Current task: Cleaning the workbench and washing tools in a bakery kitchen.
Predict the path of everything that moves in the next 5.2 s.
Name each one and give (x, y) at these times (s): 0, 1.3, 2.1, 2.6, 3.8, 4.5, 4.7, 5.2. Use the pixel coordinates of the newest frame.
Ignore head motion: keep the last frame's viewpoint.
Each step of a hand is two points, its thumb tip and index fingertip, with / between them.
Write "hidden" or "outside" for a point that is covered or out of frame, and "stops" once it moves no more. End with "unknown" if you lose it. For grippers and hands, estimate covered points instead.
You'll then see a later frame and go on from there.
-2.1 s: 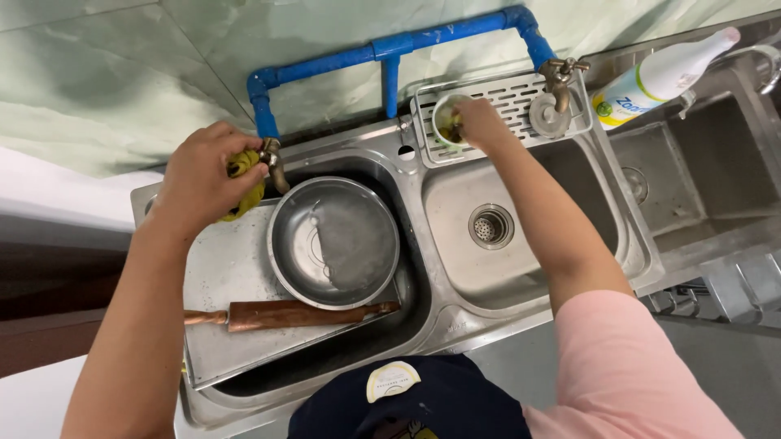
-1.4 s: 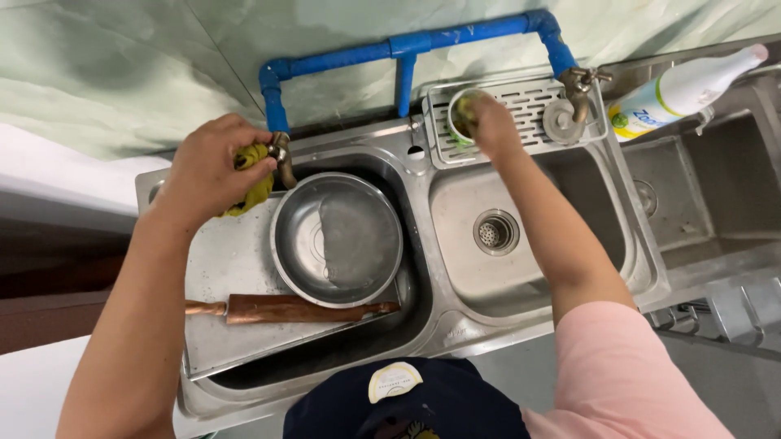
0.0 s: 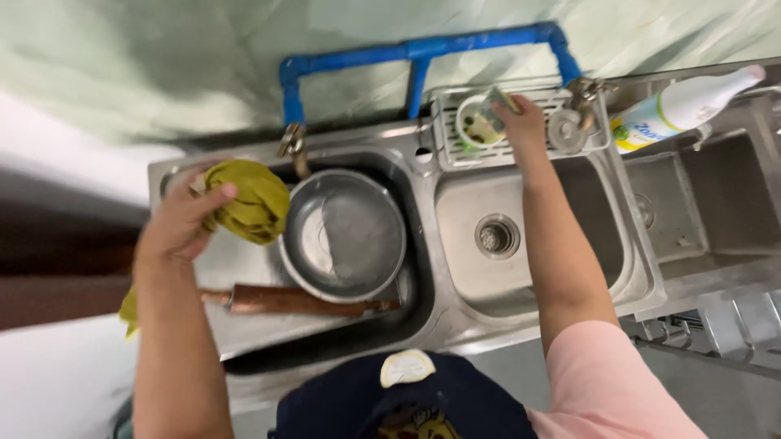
yellow-green cloth: (248, 201) (421, 325) outside outside outside outside hidden hidden
yellow and green sponge: (494, 110) (472, 337) outside outside hidden hidden hidden hidden
left hand: (236, 189)/(236, 165) (455, 291)/(468, 309) outside outside outside unknown
right hand: (493, 105)/(494, 100) (471, 346)/(487, 325) outside outside unknown

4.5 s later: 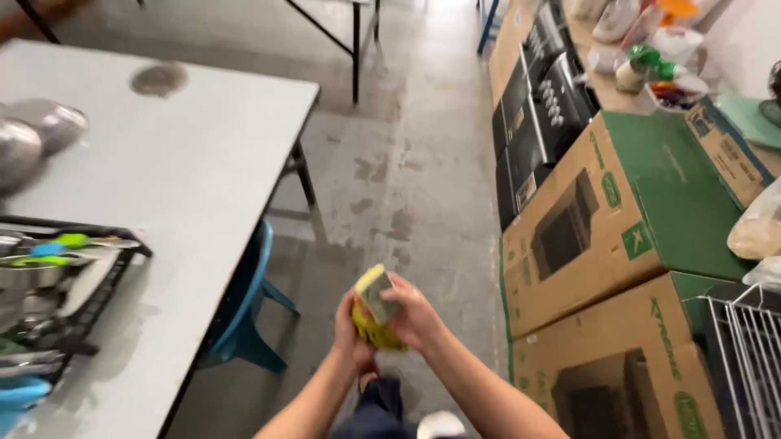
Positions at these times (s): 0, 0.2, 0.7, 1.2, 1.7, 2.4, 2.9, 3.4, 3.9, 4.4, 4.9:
yellow-green cloth: (376, 329) (399, 217) (460, 89) (457, 23) outside outside outside outside outside outside outside
yellow and green sponge: (377, 294) (404, 176) (465, 71) (460, 8) outside outside outside outside outside outside outside
left hand: (353, 292)/(376, 286) (385, 184)/(406, 180) (453, 69)/(465, 63) (450, 10)/(459, 6) outside outside outside outside outside outside outside
right hand: (384, 295)/(374, 279) (411, 180)/(403, 167) (472, 67)/(461, 62) (464, 2)/(456, 3) outside outside outside outside outside outside outside

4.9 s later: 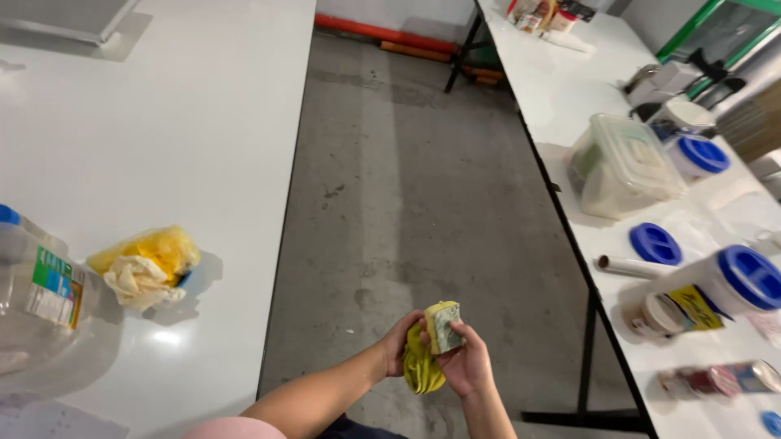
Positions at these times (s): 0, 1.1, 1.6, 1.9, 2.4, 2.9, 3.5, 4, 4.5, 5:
yellow-green cloth: (420, 363) (271, 160) (210, 164) (211, 165) (212, 171) (212, 170) (212, 168) (209, 160) stops
yellow and green sponge: (444, 327) (316, 113) (256, 114) (260, 48) (242, 113) (224, 24) (211, 52) (195, 123) (200, 85) (208, 68)
left hand: (424, 311)/(440, 326) (255, 145)/(260, 154) (213, 155)/(211, 164) (209, 160)/(210, 162) (212, 168)/(215, 169) (209, 166)/(216, 168) (205, 164)/(213, 166) (202, 154)/(206, 157) stops
right hand: (454, 321)/(435, 314) (323, 102)/(311, 112) (261, 117)/(260, 115) (264, 47)/(261, 47) (251, 112)/(243, 113) (233, 26)/(229, 23) (221, 58)/(216, 52) (213, 128)/(193, 123) (217, 90)/(204, 85) (220, 73)/(211, 69)

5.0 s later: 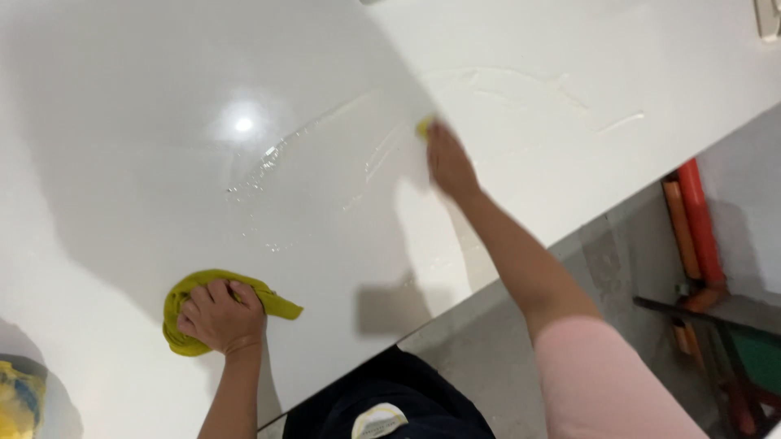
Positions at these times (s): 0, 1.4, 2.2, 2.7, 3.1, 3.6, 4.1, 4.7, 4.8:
yellow-green cloth: (216, 309) (216, 307) (219, 314) (117, 327) (118, 326) (101, 320) (57, 305) (29, 303) (23, 304)
yellow and green sponge: (428, 129) (399, 257) (412, 251) (313, 241) (230, 232) (202, 319) (133, 222) (90, 202) (121, 325)
left hand: (229, 283)/(227, 296) (233, 292)/(232, 298) (233, 292)/(230, 297) (149, 323)/(132, 315) (138, 310)/(113, 310) (121, 305)/(94, 298) (53, 296)/(27, 292) (25, 300)/outside (17, 298)/outside
right hand: (430, 153)/(430, 133) (399, 283)/(403, 260) (408, 277)/(414, 247) (345, 155)/(346, 128) (255, 253)/(239, 229) (231, 335)/(205, 312) (169, 253)/(146, 223) (127, 235)/(101, 205) (156, 351)/(124, 329)

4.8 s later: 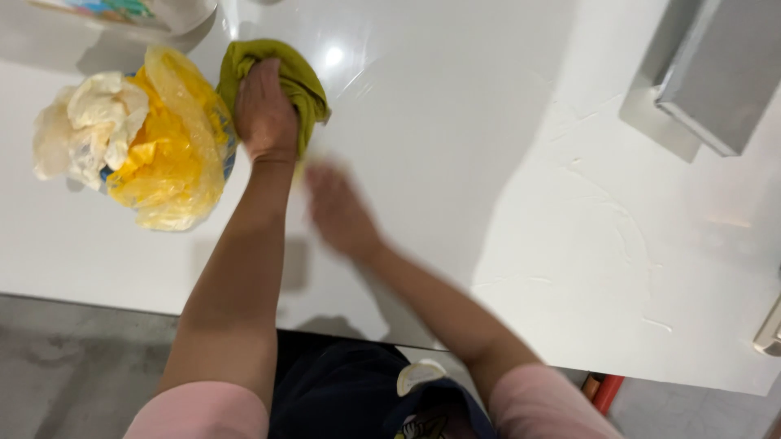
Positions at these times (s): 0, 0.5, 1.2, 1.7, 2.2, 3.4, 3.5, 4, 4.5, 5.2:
yellow-green cloth: (276, 90) (293, 79) (305, 72) (312, 77) (305, 73) (305, 67) hidden hidden hidden (313, 190)
yellow and green sponge: (312, 168) (518, 98) (476, 196) (615, 242) (564, 142) (561, 111) (455, 155) (613, 259) (484, 292) (499, 340)
left hand: (277, 83)/(273, 60) (310, 77)/(303, 55) (303, 67)/(299, 42) (310, 80)/(313, 56) (304, 72)/(304, 49) (308, 65)/(301, 45) unknown
right hand: (314, 209)/(313, 174) (485, 116)/(519, 97) (439, 214)/(479, 198) (593, 228)/(618, 244) (548, 156)/(565, 142) (533, 127)/(557, 115) (444, 183)/(469, 156) (574, 248)/(607, 251) (464, 305)/(476, 291) (480, 350)/(494, 336)

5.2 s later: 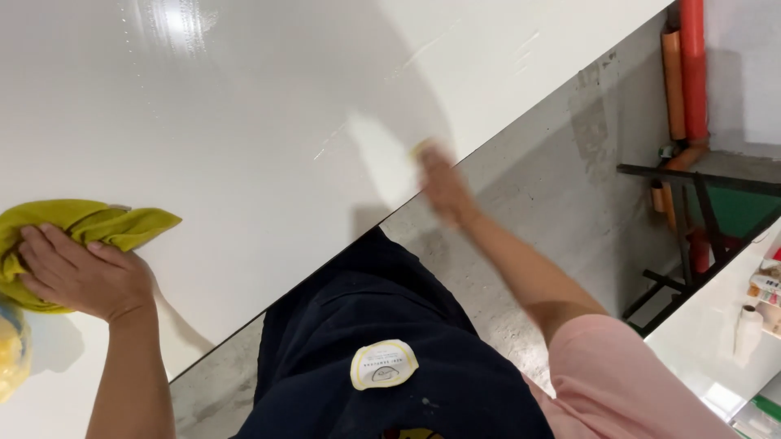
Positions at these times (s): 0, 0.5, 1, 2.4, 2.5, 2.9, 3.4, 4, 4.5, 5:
yellow-green cloth: (73, 241) (75, 245) (85, 236) (78, 248) (71, 252) (56, 253) (139, 248) hidden hidden hidden
yellow and green sponge: (423, 154) (348, 204) (466, 129) (250, 66) (221, 67) (171, 225) (516, 70) outside outside outside
left hand: (88, 243)/(47, 221) (86, 248)/(45, 227) (86, 243)/(47, 222) (95, 246)/(47, 232) (95, 246)/(47, 232) (53, 252)/(34, 240) (155, 252)/(133, 245) (496, 7)/outside outside (483, 3)/outside
right hand: (416, 180)/(415, 156) (363, 217)/(351, 189) (466, 123)/(472, 125) (259, 88)/(237, 71) (239, 92)/(208, 78) (221, 238)/(178, 246) (502, 95)/(494, 61) outside outside outside

